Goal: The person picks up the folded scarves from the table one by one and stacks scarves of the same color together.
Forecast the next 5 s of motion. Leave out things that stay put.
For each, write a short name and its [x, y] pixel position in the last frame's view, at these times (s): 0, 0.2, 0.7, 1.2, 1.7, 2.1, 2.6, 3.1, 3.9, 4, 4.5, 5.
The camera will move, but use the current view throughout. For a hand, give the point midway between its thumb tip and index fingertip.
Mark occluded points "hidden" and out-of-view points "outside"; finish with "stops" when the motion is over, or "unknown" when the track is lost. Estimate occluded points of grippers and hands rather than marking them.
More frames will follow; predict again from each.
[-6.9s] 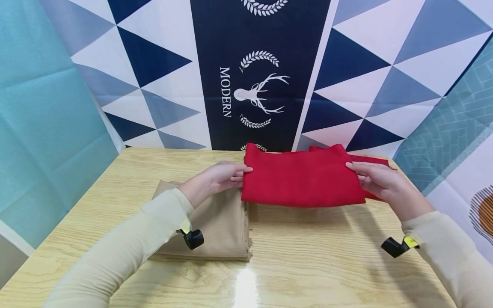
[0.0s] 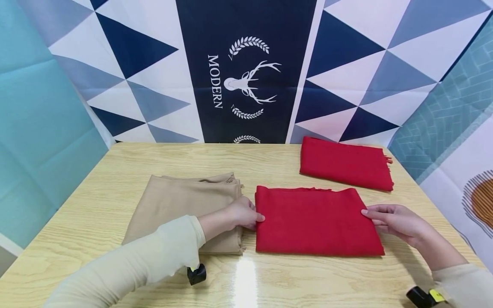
folded red fringed scarf: [345, 164] [345, 164] [345, 164] [345, 164] [345, 164] [345, 164] [345, 164] [343, 164] [342, 163] [342, 163] [337, 164] [332, 163]
left hand: [269, 219] [268, 220] [270, 209] [256, 206] [224, 205] [208, 210] [203, 214] stops
right hand: [370, 213] [372, 215] [376, 212] [372, 198] [367, 179] [359, 168] [353, 165] [347, 171] [343, 168] [343, 168] [336, 168] [331, 168]

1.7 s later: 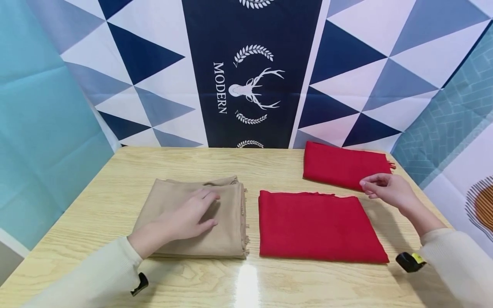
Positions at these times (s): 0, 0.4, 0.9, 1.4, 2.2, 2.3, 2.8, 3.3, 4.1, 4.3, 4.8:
folded red fringed scarf: [347, 167] [347, 167] [347, 167] [346, 168] [345, 168] [345, 167] [339, 168] [335, 168] [326, 170] stops
left hand: [228, 208] [213, 214] [208, 217] stops
right hand: [369, 184] [362, 172] [355, 169] [350, 175] [346, 173] [346, 173] [338, 173] [334, 173] [325, 175] [326, 174] [329, 171]

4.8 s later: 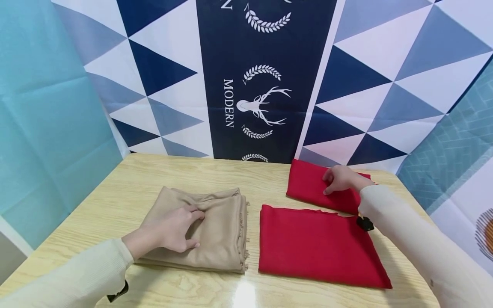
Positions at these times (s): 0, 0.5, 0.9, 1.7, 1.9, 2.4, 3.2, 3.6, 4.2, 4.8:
folded red fringed scarf: [330, 187] [330, 187] [329, 187] [322, 185] [320, 185] [313, 184] [306, 184] [302, 184] [298, 183] [296, 184]
right hand: [333, 187] [338, 187] [334, 187] [326, 186] [324, 186] [317, 186] [310, 185] [307, 184] [302, 184] [299, 184]

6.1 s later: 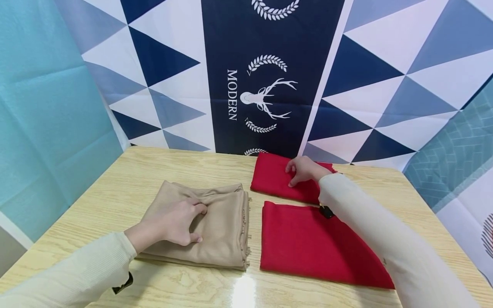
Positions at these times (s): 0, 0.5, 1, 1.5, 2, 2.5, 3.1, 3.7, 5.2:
left hand: [211, 225] [211, 224] [211, 224] [211, 224] [211, 224] [212, 224] [211, 226] [218, 209] [240, 154]
right hand: [296, 179] [294, 179] [292, 178] [291, 178] [290, 177] [290, 178] [290, 178] [294, 178] [321, 173]

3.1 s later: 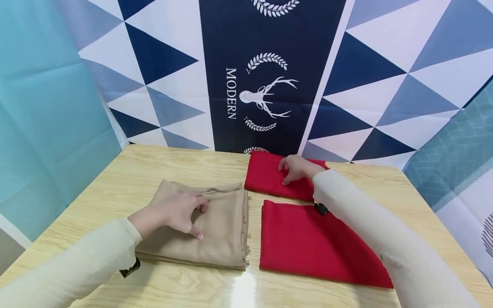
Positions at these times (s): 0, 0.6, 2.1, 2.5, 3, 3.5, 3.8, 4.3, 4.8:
left hand: [210, 226] [217, 210] [240, 153] [244, 151] [247, 149] [254, 156] [256, 160] [262, 164] [266, 166]
right hand: [289, 177] [294, 177] [321, 173] [330, 173] [334, 175] [331, 177] stops

